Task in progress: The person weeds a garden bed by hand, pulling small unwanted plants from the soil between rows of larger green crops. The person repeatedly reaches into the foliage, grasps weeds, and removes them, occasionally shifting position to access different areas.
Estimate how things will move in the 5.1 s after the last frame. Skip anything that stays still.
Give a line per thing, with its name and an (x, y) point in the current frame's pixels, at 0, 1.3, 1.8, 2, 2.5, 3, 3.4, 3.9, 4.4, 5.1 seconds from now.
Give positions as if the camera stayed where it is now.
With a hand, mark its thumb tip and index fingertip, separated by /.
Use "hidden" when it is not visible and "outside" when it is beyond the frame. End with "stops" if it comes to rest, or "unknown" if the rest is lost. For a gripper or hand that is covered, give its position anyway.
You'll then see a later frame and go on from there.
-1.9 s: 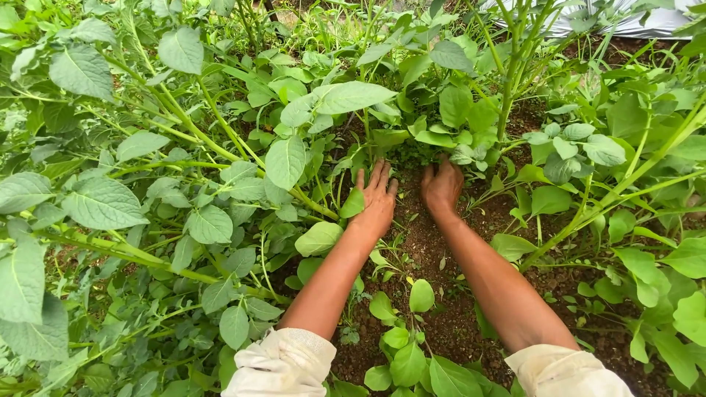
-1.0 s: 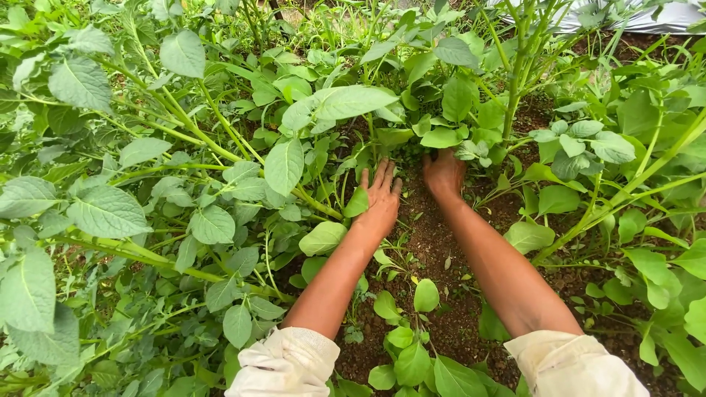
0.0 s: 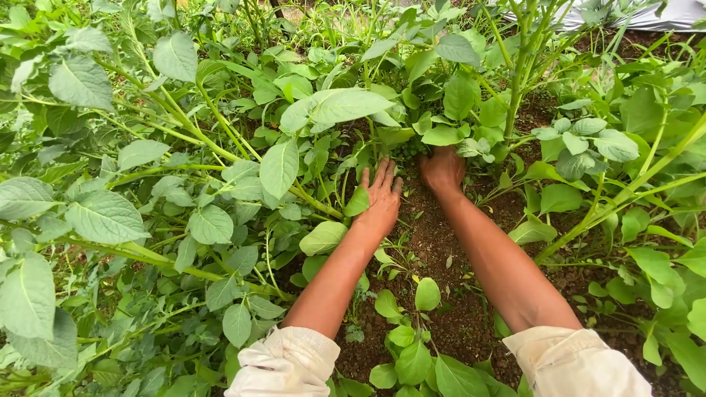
bunch of small leafy weeds: (416, 151) (417, 150) (416, 150) (416, 149) (412, 147) (410, 149) (421, 150) (417, 161) (438, 168) (444, 153)
right hand: (419, 163)/(430, 163) (417, 163)/(434, 152) (411, 167)/(429, 163) (413, 165)/(431, 158) (401, 163)/(420, 166) (404, 158)/(418, 157) (411, 155)/(423, 152) (412, 182)/(424, 155) (425, 181)/(435, 177) (438, 177)/(450, 172)

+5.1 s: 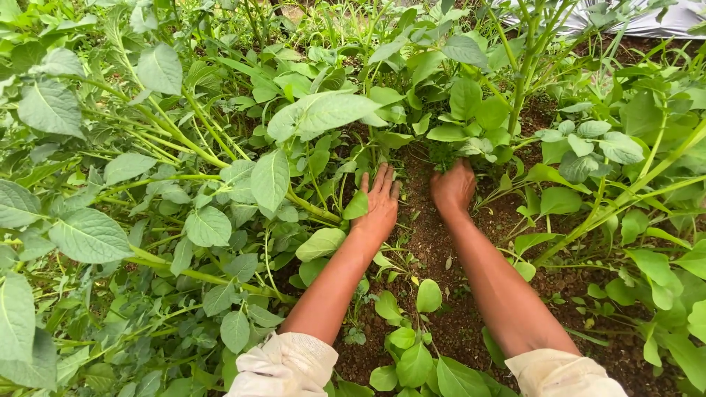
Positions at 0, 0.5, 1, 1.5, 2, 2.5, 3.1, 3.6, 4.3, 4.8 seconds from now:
bunch of small leafy weeds: (442, 156) (437, 153) (428, 155) hidden hidden hidden hidden hidden (420, 185) (445, 203)
left hand: (390, 204)/(396, 185) (389, 206)/(396, 185) (388, 205)/(396, 185) (388, 207)/(396, 186) (387, 207)/(395, 186) (386, 208)/(394, 188) (385, 209)/(393, 188) (383, 208)/(392, 188) (388, 207)/(395, 188) (402, 230)/(410, 207)
right hand: (436, 179)/(448, 174) (428, 170)/(445, 166) (425, 172)/(436, 156) (431, 159)/(447, 148) (430, 164)/(440, 145) (423, 160)/(438, 150) (431, 157)/(438, 138) (436, 164)/(430, 139) (419, 206)/(424, 189) (436, 230)/(442, 216)

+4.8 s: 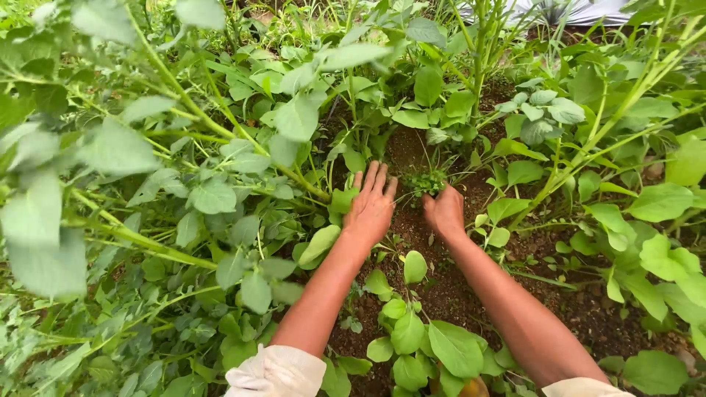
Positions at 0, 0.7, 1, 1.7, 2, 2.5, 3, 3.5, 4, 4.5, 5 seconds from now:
bunch of small leafy weeds: (426, 182) (437, 255) (424, 309) outside outside outside outside outside outside outside hidden
left hand: (389, 209)/(394, 186) (366, 349)/(372, 317) outside/(357, 380) outside outside outside outside outside outside outside outside
right hand: (420, 208)/(424, 194) (431, 280)/(426, 291) (403, 322)/(405, 346) outside outside outside outside outside outside outside outside

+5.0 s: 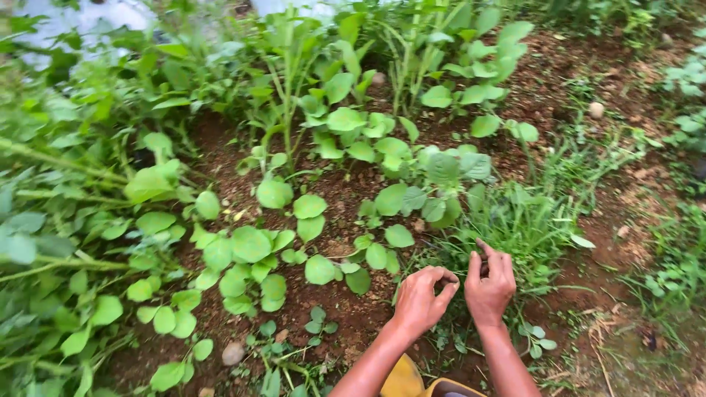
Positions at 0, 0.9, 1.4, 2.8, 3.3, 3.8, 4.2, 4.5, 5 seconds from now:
left hand: (454, 284)/(455, 281) (273, 308)/(274, 303) (210, 351)/(212, 344) (157, 343)/(168, 339) (172, 290)/(180, 288) (187, 149)/(191, 141) (229, 137)/(224, 116) (234, 133)/(231, 108) (233, 134)/(224, 106)
right hand: (478, 253)/(480, 241) (318, 253)/(314, 245) (247, 308)/(237, 301) (196, 314)/(191, 306) (164, 217)/(160, 211) (203, 109)/(204, 103) (225, 103)/(227, 101) (220, 101)/(221, 95) (226, 91)/(228, 81)

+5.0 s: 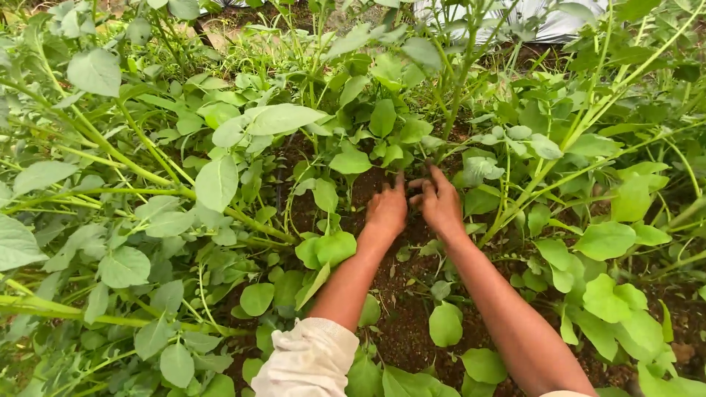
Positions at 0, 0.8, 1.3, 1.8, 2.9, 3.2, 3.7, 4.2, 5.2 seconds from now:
left hand: (397, 214)/(398, 173) (396, 203)/(391, 174) (391, 214)/(390, 179) (394, 212)/(388, 174) (390, 212)/(385, 175) (390, 212)/(386, 176) (388, 214)/(387, 178) stops
right hand: (430, 185)/(431, 164) (436, 184)/(446, 153) (412, 192)/(416, 178) (413, 202)/(413, 198) (407, 185)/(412, 189) (399, 181)/(402, 172) (404, 178)/(408, 171) (402, 178)/(402, 173) (402, 187)/(405, 174)

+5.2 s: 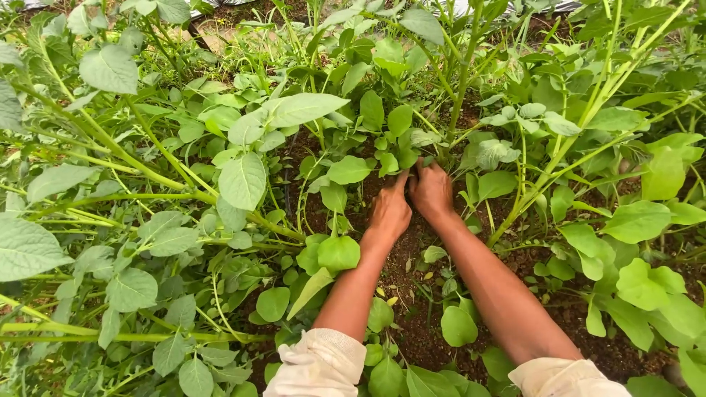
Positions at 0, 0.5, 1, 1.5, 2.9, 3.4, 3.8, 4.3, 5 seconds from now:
left hand: (395, 206)/(408, 172) (400, 208)/(398, 167) stops
right hand: (412, 178)/(414, 164) (415, 168)/(419, 164) (413, 160)/(417, 156) (413, 163)/(424, 157) (408, 151)/(415, 142) (409, 160)/(416, 153) (417, 163)/(424, 161) (418, 160)/(423, 150) (420, 148)/(422, 148)

